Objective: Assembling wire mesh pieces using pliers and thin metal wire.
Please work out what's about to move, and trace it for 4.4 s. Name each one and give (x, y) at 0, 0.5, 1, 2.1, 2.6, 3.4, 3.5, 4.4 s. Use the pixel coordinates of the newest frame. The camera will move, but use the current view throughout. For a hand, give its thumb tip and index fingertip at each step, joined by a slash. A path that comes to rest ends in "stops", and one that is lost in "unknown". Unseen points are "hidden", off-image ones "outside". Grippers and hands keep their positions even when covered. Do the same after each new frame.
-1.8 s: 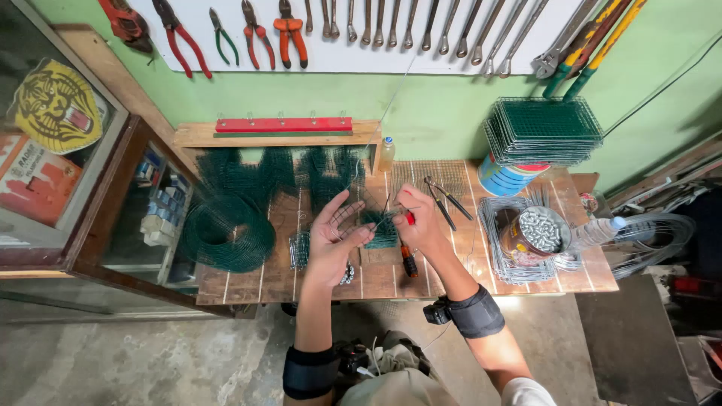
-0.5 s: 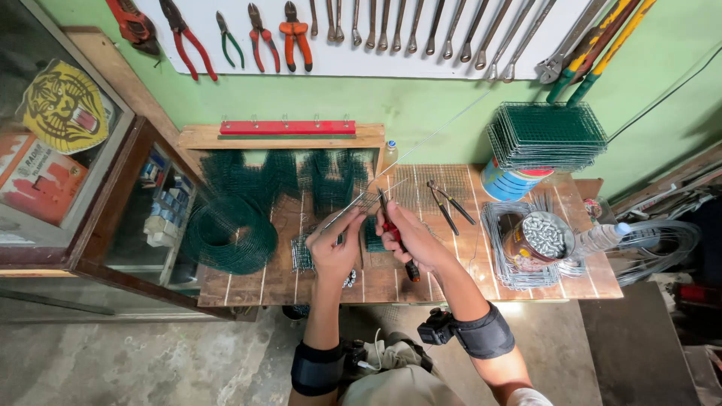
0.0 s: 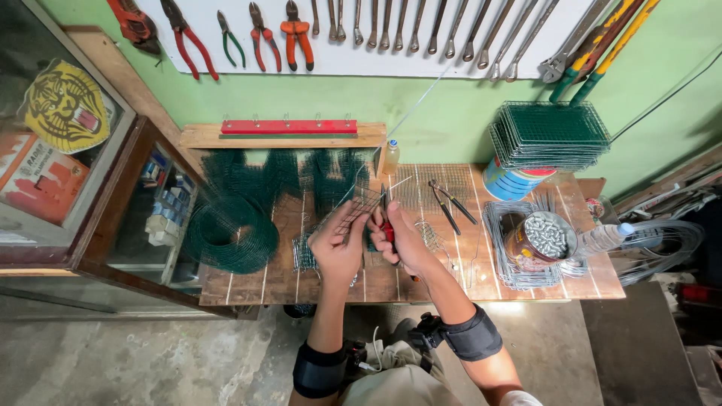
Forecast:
red-handled pliers: (388, 226) (385, 220) (390, 214) (376, 221) (374, 222) (397, 219) (397, 217) (421, 205)
wire mesh piece with bent wire frame: (363, 198) (359, 207) (363, 205) (354, 207) (347, 210) (355, 211) (360, 213) (368, 195)
left hand: (361, 217)/(351, 202) (366, 222)/(341, 192) (371, 221)/(350, 187) (355, 223)/(343, 192) (347, 226)/(326, 194) (355, 226)/(335, 193) (337, 218)/(337, 206) (354, 209)/(351, 200)
right hand: (394, 199)/(382, 225) (398, 203)/(380, 225) (400, 205)/(386, 223) (392, 204)/(366, 218) (384, 209)/(365, 216) (383, 213)/(379, 225) (382, 213)/(380, 225) (400, 201)/(394, 198)

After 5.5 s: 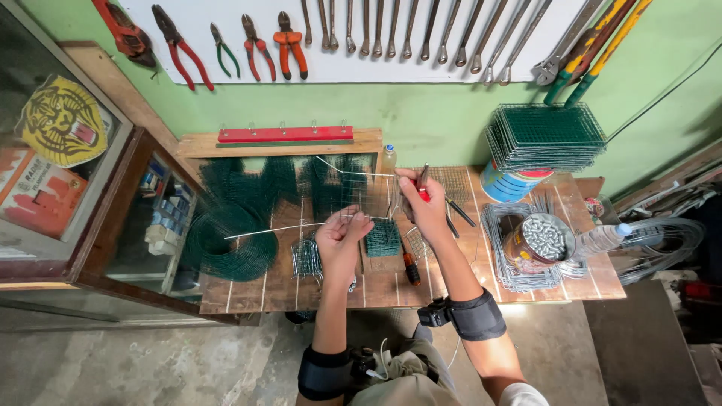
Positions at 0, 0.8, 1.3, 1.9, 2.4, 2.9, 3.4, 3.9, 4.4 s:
red-handled pliers: (423, 187) (415, 228) (410, 222) (407, 225) (400, 225) (389, 227) (417, 190) (411, 228) (429, 231)
wire mesh piece with bent wire frame: (363, 196) (358, 191) (358, 191) (352, 191) (351, 189) (350, 190) (358, 198) (362, 205) (386, 195)
left hand: (359, 216)/(359, 208) (359, 212)/(358, 204) (358, 213)/(355, 203) (356, 212)/(353, 203) (353, 211)/(350, 204) (346, 210)/(344, 201) (352, 216)/(351, 208) (364, 216)/(374, 204) (393, 214)/(388, 198)
right hand: (403, 182)/(396, 174) (388, 222)/(389, 204) (389, 223)/(386, 211) (397, 231)/(383, 210) (397, 227)/(382, 209) (374, 218)/(375, 212) (390, 179)/(387, 176) (391, 217)/(389, 209) (403, 226)/(411, 216)

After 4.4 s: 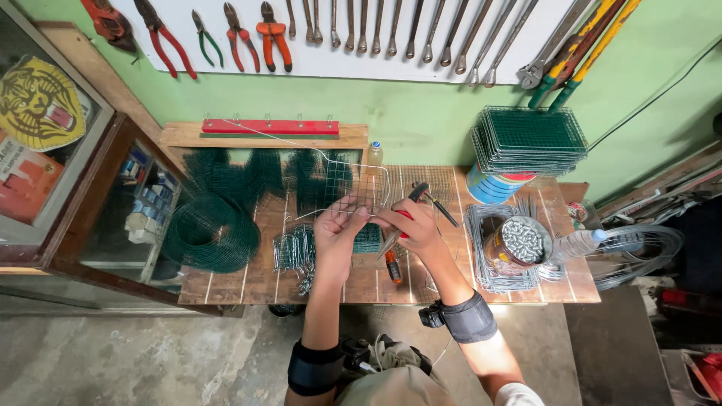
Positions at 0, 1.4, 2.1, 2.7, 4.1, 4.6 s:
red-handled pliers: (398, 228) (454, 217) (436, 212) (446, 206) (442, 208) (444, 201)
wire mesh piece with bent wire frame: (357, 191) (405, 184) (406, 186) (406, 187) (400, 186) (405, 194)
left hand: (363, 210)/(359, 194) (415, 204)/(406, 197) (422, 203)/(412, 198) (415, 205)/(398, 189) (408, 207)/(388, 186) (412, 211)/(401, 190)
right hand: (373, 222)/(380, 212) (437, 209)/(437, 210) (437, 211)/(427, 227) (432, 213)/(441, 196) (430, 216)/(432, 199) (430, 220)/(444, 197)

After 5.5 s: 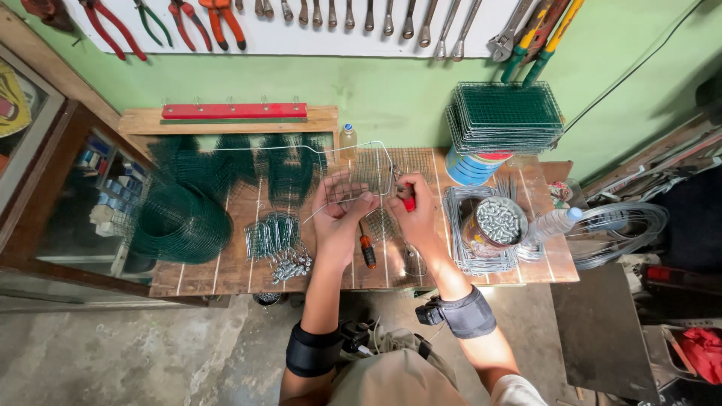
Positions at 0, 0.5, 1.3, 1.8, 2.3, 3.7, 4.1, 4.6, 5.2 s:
red-handled pliers: (406, 197) (417, 181) (401, 192) (395, 194) (400, 200) (385, 206) (384, 202) stops
wire mesh piece with bent wire frame: (361, 174) (374, 203) (343, 163) (338, 163) (339, 165) (336, 164) (338, 167) (339, 169) (350, 177)
left hand: (367, 197)/(349, 172) (367, 208)/(369, 205) (370, 197)/(359, 164) (364, 191)/(353, 165) (366, 188)/(357, 171) (365, 186)/(358, 169) (366, 188)/(361, 172) stops
right hand: (392, 198)/(400, 185) (404, 173)/(390, 171) (392, 181)/(380, 186) (387, 185)/(375, 186) (376, 194)/(375, 186) (375, 199)/(381, 212) (382, 194)/(377, 205) (383, 194)/(378, 210) (386, 193)/(377, 220)

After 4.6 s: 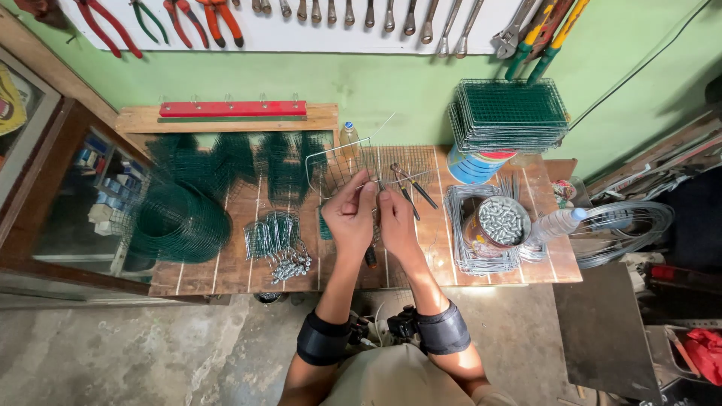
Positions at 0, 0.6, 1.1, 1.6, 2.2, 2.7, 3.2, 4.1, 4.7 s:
red-handled pliers: (385, 198) (381, 200) (416, 194) (417, 198) (414, 201) (411, 202) (403, 205) (379, 213) (373, 215)
wire mesh piece with bent wire frame: (340, 166) (350, 174) (362, 170) (366, 175) (361, 177) (363, 179) (355, 176) (337, 181) (323, 182)
left hand: (371, 187)/(364, 171) (367, 185)/(366, 171) (382, 195)/(379, 175) (383, 202)/(381, 180) (378, 204)/(375, 181) (379, 208)/(378, 185) (376, 205)/(370, 182) (360, 202)/(355, 186) (352, 200)/(344, 185)
right hand: (384, 190)/(379, 207) (387, 190)/(377, 217) (398, 200)/(407, 187) (398, 210)/(411, 189) (392, 214)/(403, 193) (391, 217)/(403, 197) (387, 207)/(395, 200) (373, 205)/(370, 211) (365, 205)/(364, 215)

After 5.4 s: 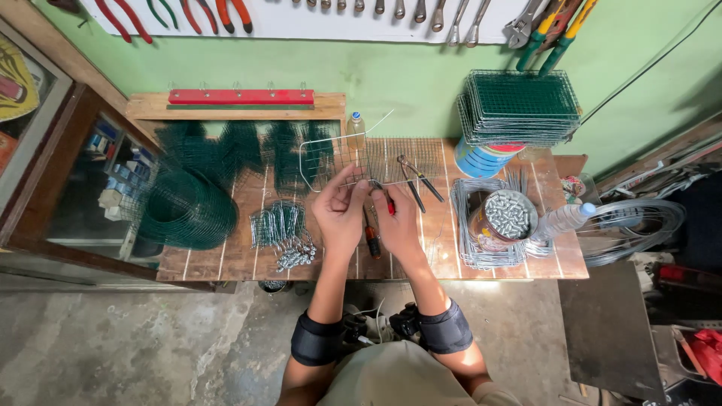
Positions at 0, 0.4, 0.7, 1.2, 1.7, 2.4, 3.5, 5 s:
red-handled pliers: (387, 200) (397, 196) (419, 192) (404, 189) (361, 194) (336, 189) (332, 193) (355, 188)
wire mesh piece with bent wire frame: (334, 161) (347, 164) (372, 164) (367, 153) (349, 147) (330, 153) (315, 149) (298, 160)
left hand: (363, 185)/(353, 164) (367, 189)/(345, 159) (361, 195)/(355, 164) (357, 188)/(353, 168) (345, 184)/(343, 163) (317, 180)/(318, 169) (311, 190)/(306, 172) (292, 193)/(287, 170)
right hand: (376, 192)/(378, 194) (393, 182)/(381, 185) (420, 172)/(412, 184) (411, 174)/(390, 186) (364, 186)/(356, 204) (334, 187)/(343, 199) (330, 192)/(333, 188) (344, 177)/(343, 183)

